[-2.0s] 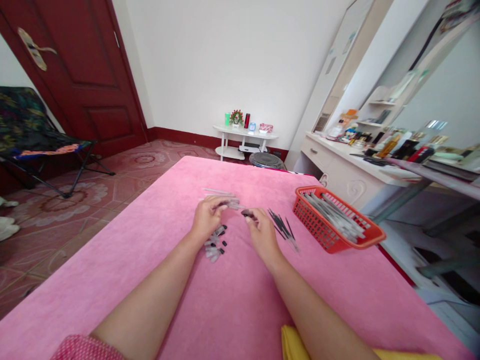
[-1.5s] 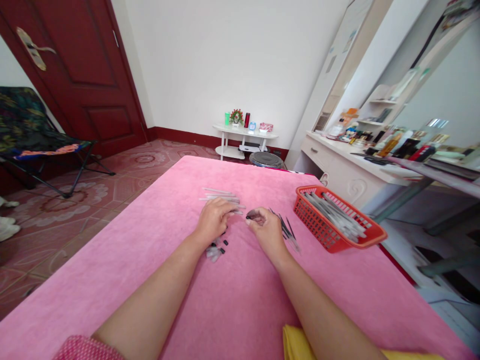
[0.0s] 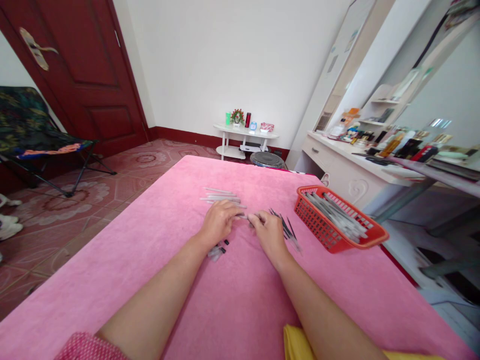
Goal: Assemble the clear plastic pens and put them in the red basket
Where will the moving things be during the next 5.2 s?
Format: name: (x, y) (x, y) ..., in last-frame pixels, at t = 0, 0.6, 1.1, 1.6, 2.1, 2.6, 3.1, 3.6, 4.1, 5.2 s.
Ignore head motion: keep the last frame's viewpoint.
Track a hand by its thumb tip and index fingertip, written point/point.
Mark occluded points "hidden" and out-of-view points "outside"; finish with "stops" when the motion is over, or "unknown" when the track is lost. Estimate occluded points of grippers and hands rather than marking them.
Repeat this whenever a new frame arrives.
clear plastic pen: (234, 214) (233, 214) (234, 215) (234, 215) (233, 215) (232, 211) (227, 205) (222, 196) (224, 200) (235, 208)
left hand: (238, 217)/(246, 215) (237, 216)/(245, 214) (239, 217)/(245, 214) (238, 217)/(246, 214) (238, 217)/(246, 215) (232, 214)/(243, 211) (228, 207)/(235, 203) (221, 194)/(218, 191) (222, 195)/(217, 195) (231, 204)/(224, 200)
right hand: (251, 215)/(249, 224) (250, 219)/(250, 221) (251, 215)/(250, 224) (251, 216)/(251, 226) (250, 216)/(250, 227) (244, 218)/(244, 234) (221, 256)/(216, 255) (257, 210)/(258, 210) (257, 209)/(259, 211) (256, 215)/(258, 219)

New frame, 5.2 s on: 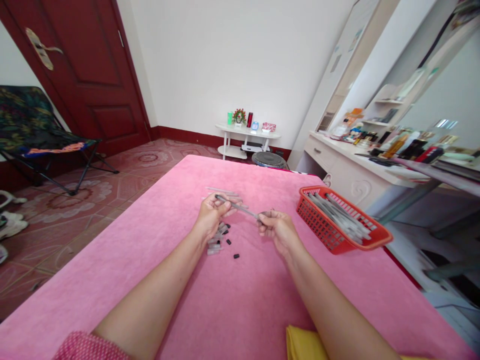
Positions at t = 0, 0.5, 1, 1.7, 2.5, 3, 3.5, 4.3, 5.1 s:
clear plastic pen: (238, 208) (250, 207) (333, 200) (329, 206) hidden hidden hidden hidden hidden
clear plastic pen barrel: hidden hidden (227, 207) (227, 206) (224, 214) (225, 211) (228, 212) (230, 214) (233, 214)
black ink refill: hidden hidden hidden hidden hidden hidden (268, 221) (259, 221) (255, 218)
left hand: (234, 204)/(227, 200) (245, 210)/(245, 202) (226, 209)/(231, 204) (224, 209)/(231, 204) (224, 215)/(227, 213) (224, 213)/(230, 211) (227, 214)/(233, 212) (231, 216)/(238, 215) (234, 217)/(242, 215)
right hand: (258, 215)/(260, 219) (259, 217)/(257, 219) (330, 200)/(330, 199) (329, 207)/(329, 207) (245, 247)/(240, 242) (250, 232)/(250, 231) (271, 224)/(270, 224) (263, 223)/(259, 224) (262, 220)/(257, 221)

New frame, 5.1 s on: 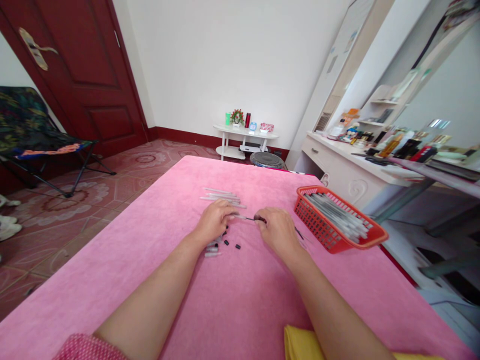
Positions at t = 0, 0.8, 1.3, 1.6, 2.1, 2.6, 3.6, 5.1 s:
clear plastic pen barrel: (231, 215) (206, 194) (210, 193) (219, 197) (223, 200) (226, 200) (228, 201) (229, 205)
left hand: (232, 217)/(240, 215) (211, 194)/(212, 189) (214, 194)/(216, 190) (220, 198)/(224, 193) (225, 202)/(232, 196) (227, 203)/(236, 197) (228, 204)/(238, 199) (228, 208)/(240, 203)
right hand: (260, 221)/(255, 222) (236, 249)/(233, 248) (242, 223)/(238, 220) (254, 175)/(253, 180) (249, 194)/(242, 191) (244, 198)/(237, 196) (243, 198)/(243, 204) (245, 196)/(246, 210)

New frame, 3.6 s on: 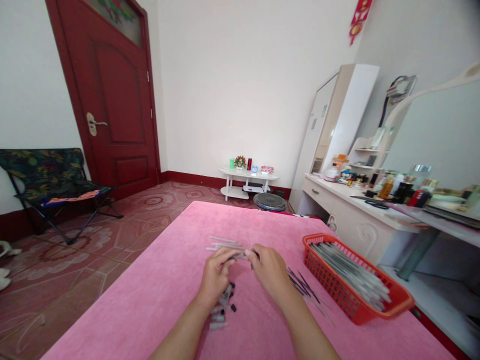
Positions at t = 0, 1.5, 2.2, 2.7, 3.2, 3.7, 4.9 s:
clear plastic pen barrel: (234, 256) (236, 260) (212, 250) (214, 250) (220, 251) (224, 253) (236, 258)
clear pen cap: hidden hidden hidden (228, 289) (244, 254) (242, 258) hidden
left hand: (235, 260)/(244, 254) (234, 264)/(246, 257) (213, 244)/(208, 247) (212, 245)/(210, 247) (215, 246)/(213, 246) (221, 247)/(220, 247) (239, 259)/(239, 255)
right hand: (249, 253)/(249, 259) (250, 251)/(253, 266) (237, 289)/(229, 286) (233, 295)/(226, 289) (246, 261)/(241, 257) (244, 262)/(240, 257) (247, 270)/(246, 271)

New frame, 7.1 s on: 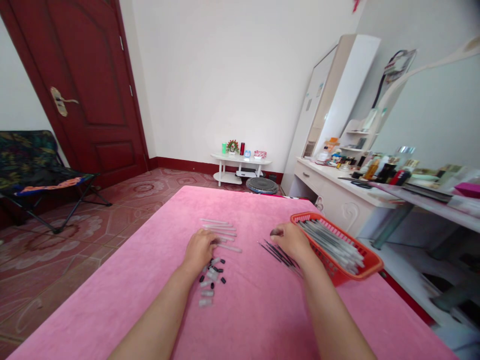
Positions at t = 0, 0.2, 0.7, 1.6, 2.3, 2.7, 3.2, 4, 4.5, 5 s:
clear plastic pen barrel: (221, 240) (222, 229) (208, 217) (208, 226) (220, 236) (220, 236) (223, 236) (204, 224) (211, 228) (216, 232)
black ink refill: hidden hidden hidden (262, 242) (251, 222) (246, 224) (249, 236) hidden hidden hidden
small black pen tip: (223, 280) (223, 280) (223, 280) (223, 280) (223, 280) (223, 280) (223, 280) (223, 280) (223, 280) (227, 268)
left hand: (215, 246)/(221, 243) (211, 237)/(218, 230) (211, 228)/(211, 224) (215, 231)/(218, 225) (217, 242)/(229, 233) (218, 241)/(229, 232) (216, 244)/(230, 236) (210, 229)/(211, 220) (214, 233)/(219, 223) (217, 236)/(224, 227)
right hand: (276, 237)/(271, 237) (252, 254)/(245, 255) (222, 283)/(223, 275) (270, 245)/(266, 245) (249, 225)/(251, 222) (249, 230)/(245, 227) (256, 237)/(248, 237) (224, 269)/(220, 269) (237, 265)/(227, 267) (234, 268)/(227, 268)

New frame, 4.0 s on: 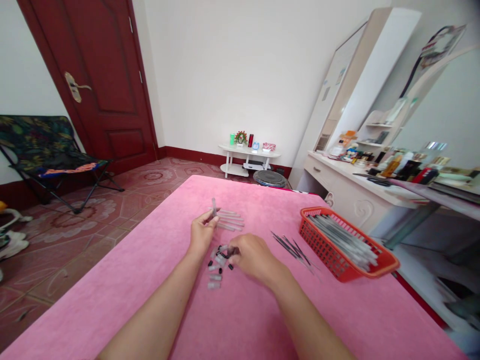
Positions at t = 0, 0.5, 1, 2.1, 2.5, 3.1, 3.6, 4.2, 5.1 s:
clear plastic pen barrel: (213, 212) (220, 217) (225, 220) (234, 229) stops
small black pen tip: (230, 266) (230, 266) (237, 255) (251, 227) (250, 226) (250, 226) (250, 227) hidden hidden
left hand: (219, 218)/(220, 209) (223, 222)/(228, 212) (225, 225)/(232, 216) (226, 234)/(242, 225) (228, 235)/(243, 227) (227, 233)/(242, 226) (228, 234)/(242, 228) stops
right hand: (233, 257)/(229, 256) (245, 253)/(236, 255) (243, 256)/(235, 255) (252, 228)/(249, 224) (252, 227)/(249, 227) (251, 225)/(251, 232) (251, 228)/(252, 229) (251, 226)/(253, 232) (250, 226)/(254, 234)

